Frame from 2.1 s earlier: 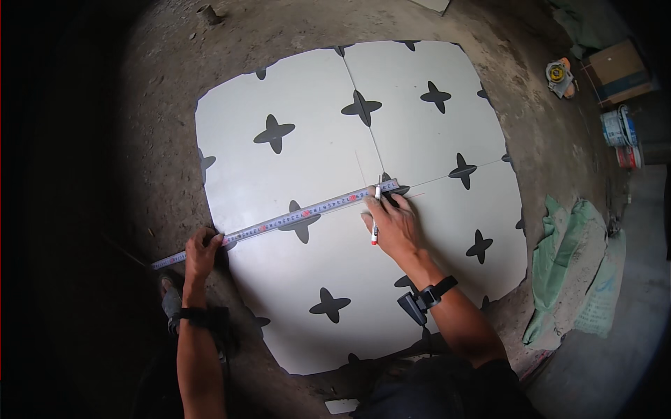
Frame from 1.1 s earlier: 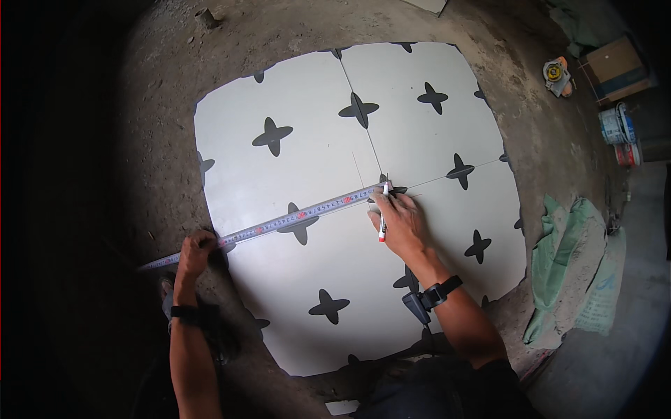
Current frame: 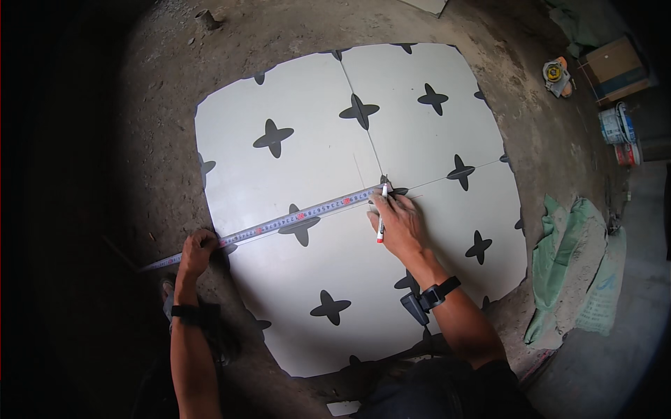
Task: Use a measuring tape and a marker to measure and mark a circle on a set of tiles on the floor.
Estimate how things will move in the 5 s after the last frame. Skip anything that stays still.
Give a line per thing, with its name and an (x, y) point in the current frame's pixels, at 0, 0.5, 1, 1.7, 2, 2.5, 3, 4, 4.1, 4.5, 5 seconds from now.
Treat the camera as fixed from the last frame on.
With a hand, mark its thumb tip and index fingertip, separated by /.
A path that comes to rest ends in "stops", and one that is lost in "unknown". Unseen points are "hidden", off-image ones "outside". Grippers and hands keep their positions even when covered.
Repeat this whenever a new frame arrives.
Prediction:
white marker with red end: (382, 213) (381, 213) (431, 198) (416, 190) (415, 191) (413, 193) (413, 192) (413, 185) stops
right hand: (373, 212)/(376, 198) (373, 212)/(374, 198) (414, 186)/(414, 178) (402, 176)/(402, 184) (399, 178)/(401, 185) (399, 182)/(400, 186) (397, 181)/(400, 186) (397, 174)/(398, 181) stops

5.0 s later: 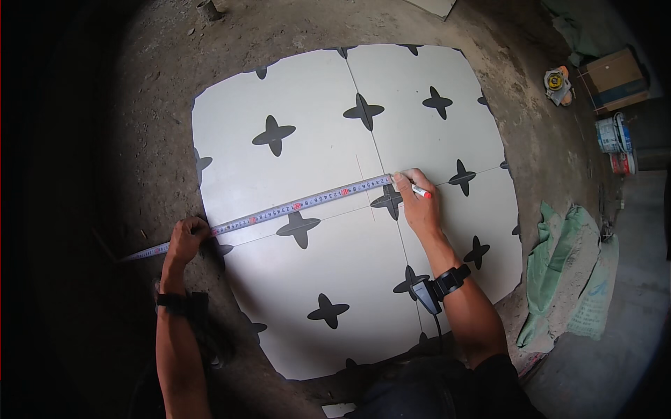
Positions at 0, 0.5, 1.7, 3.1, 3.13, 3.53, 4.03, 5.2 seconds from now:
white measuring tape strip: (247, 221) (247, 222) (251, 236) outside outside hidden hidden (465, 309)
white marker with red end: (414, 188) (413, 188) (417, 199) hidden hidden hidden hidden (452, 111)
left hand: (205, 232)/(205, 231) (205, 231)/(205, 230) (210, 247)/(210, 244) outside unknown
right hand: (397, 175)/(400, 180) (397, 175)/(400, 183) (402, 187)/(404, 194) unknown

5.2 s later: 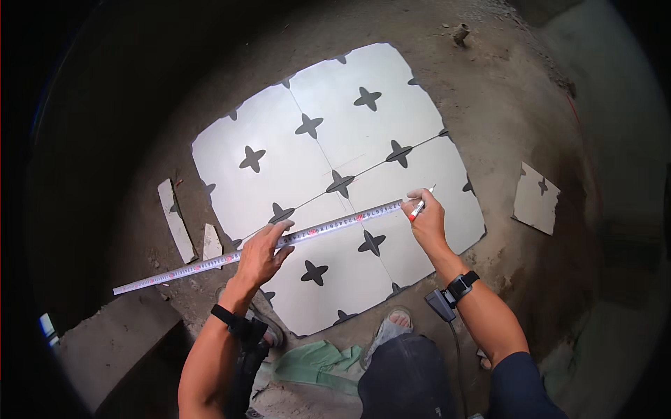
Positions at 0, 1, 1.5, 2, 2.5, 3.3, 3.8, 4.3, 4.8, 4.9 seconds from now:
white measuring tape strip: (270, 244) (266, 229) stops
white marker with red end: (420, 205) (373, 192) (371, 191) (369, 191) (369, 191) (372, 189) (377, 181) (374, 185) stops
left hand: (291, 249)/(290, 223) (285, 224)/(295, 208) (284, 224)/(296, 208) (282, 224)/(297, 207) (306, 210)/(325, 192) stops
right hand: (403, 204)/(409, 197) (366, 193)/(362, 182) (365, 192)/(361, 182) (365, 191)/(360, 180) (366, 192)/(360, 182) (362, 190)/(360, 178) (367, 176)/(366, 176) (363, 179)/(364, 178) stops

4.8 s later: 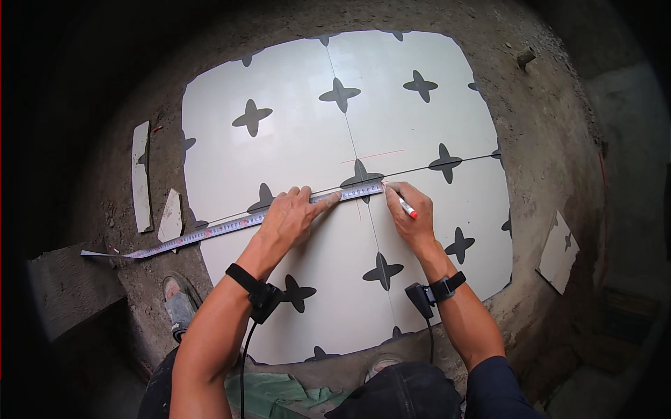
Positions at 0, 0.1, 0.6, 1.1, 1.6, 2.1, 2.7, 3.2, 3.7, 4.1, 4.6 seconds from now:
white measuring tape strip: (243, 223) (243, 223) (244, 227) (248, 233) (251, 231) (300, 272) stops
white marker with red end: (403, 202) (403, 203) (402, 210) (416, 209) (414, 235) (446, 202) (404, 186) (407, 188) (402, 189) stops
left hand: (300, 210)/(337, 193) (301, 210)/(338, 193) (303, 214)/(339, 199) (317, 237)/(335, 217) (308, 236)/(308, 232) (356, 252)/(386, 230) (352, 227)/(367, 202) (356, 222)/(369, 199) (368, 210)/(377, 185) stops
right hand: (389, 190)/(390, 190) (389, 191)/(390, 192) (390, 197)/(391, 197) (397, 204)/(406, 194) (395, 237)/(405, 224) (438, 200)/(441, 196) (398, 188)/(398, 177) (398, 188)/(399, 180) (393, 189)/(396, 181) stops

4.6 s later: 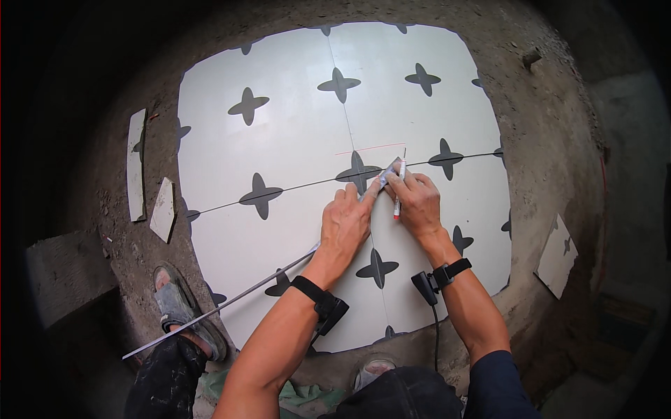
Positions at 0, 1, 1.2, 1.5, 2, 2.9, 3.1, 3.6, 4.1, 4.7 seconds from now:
white marker with red end: (401, 188) (399, 187) (399, 188) (400, 187) (434, 163) (426, 162) stops
right hand: (390, 186)/(391, 175) (390, 185)/(392, 175) (390, 185)/(391, 174) (391, 185)/(392, 174) (424, 149)/(414, 155) (412, 147)/(408, 163) stops

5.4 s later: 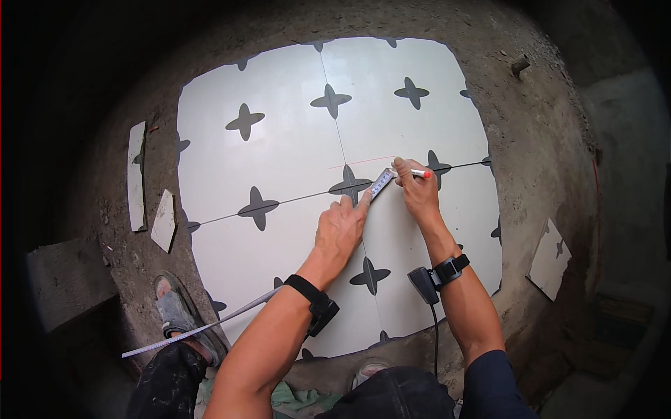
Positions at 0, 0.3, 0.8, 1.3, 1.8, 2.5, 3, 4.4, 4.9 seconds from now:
white measuring tape strip: (282, 287) (280, 286) (274, 286) (264, 286) (253, 272) (244, 248) (247, 255) (236, 233) (226, 199)
white marker with red end: (411, 172) (412, 172) (413, 173) (414, 175) (414, 178) (415, 181) (415, 183) (415, 190) (414, 195)
left hand: (355, 216)/(366, 190) (357, 213)/(366, 189) (351, 212)/(365, 188) (354, 206)/(367, 187) (354, 206)/(362, 192) (349, 202)/(366, 189) (349, 203)/(365, 188) (348, 201)/(364, 190) (346, 190)/(359, 186)
right hand: (397, 157)/(396, 175) (398, 159)/(398, 176) (399, 158)/(396, 175) (400, 159)/(400, 181) (401, 163)/(400, 181) (402, 168)/(403, 187) (402, 168)/(402, 186) (403, 176)/(400, 190) (404, 180)/(400, 195)

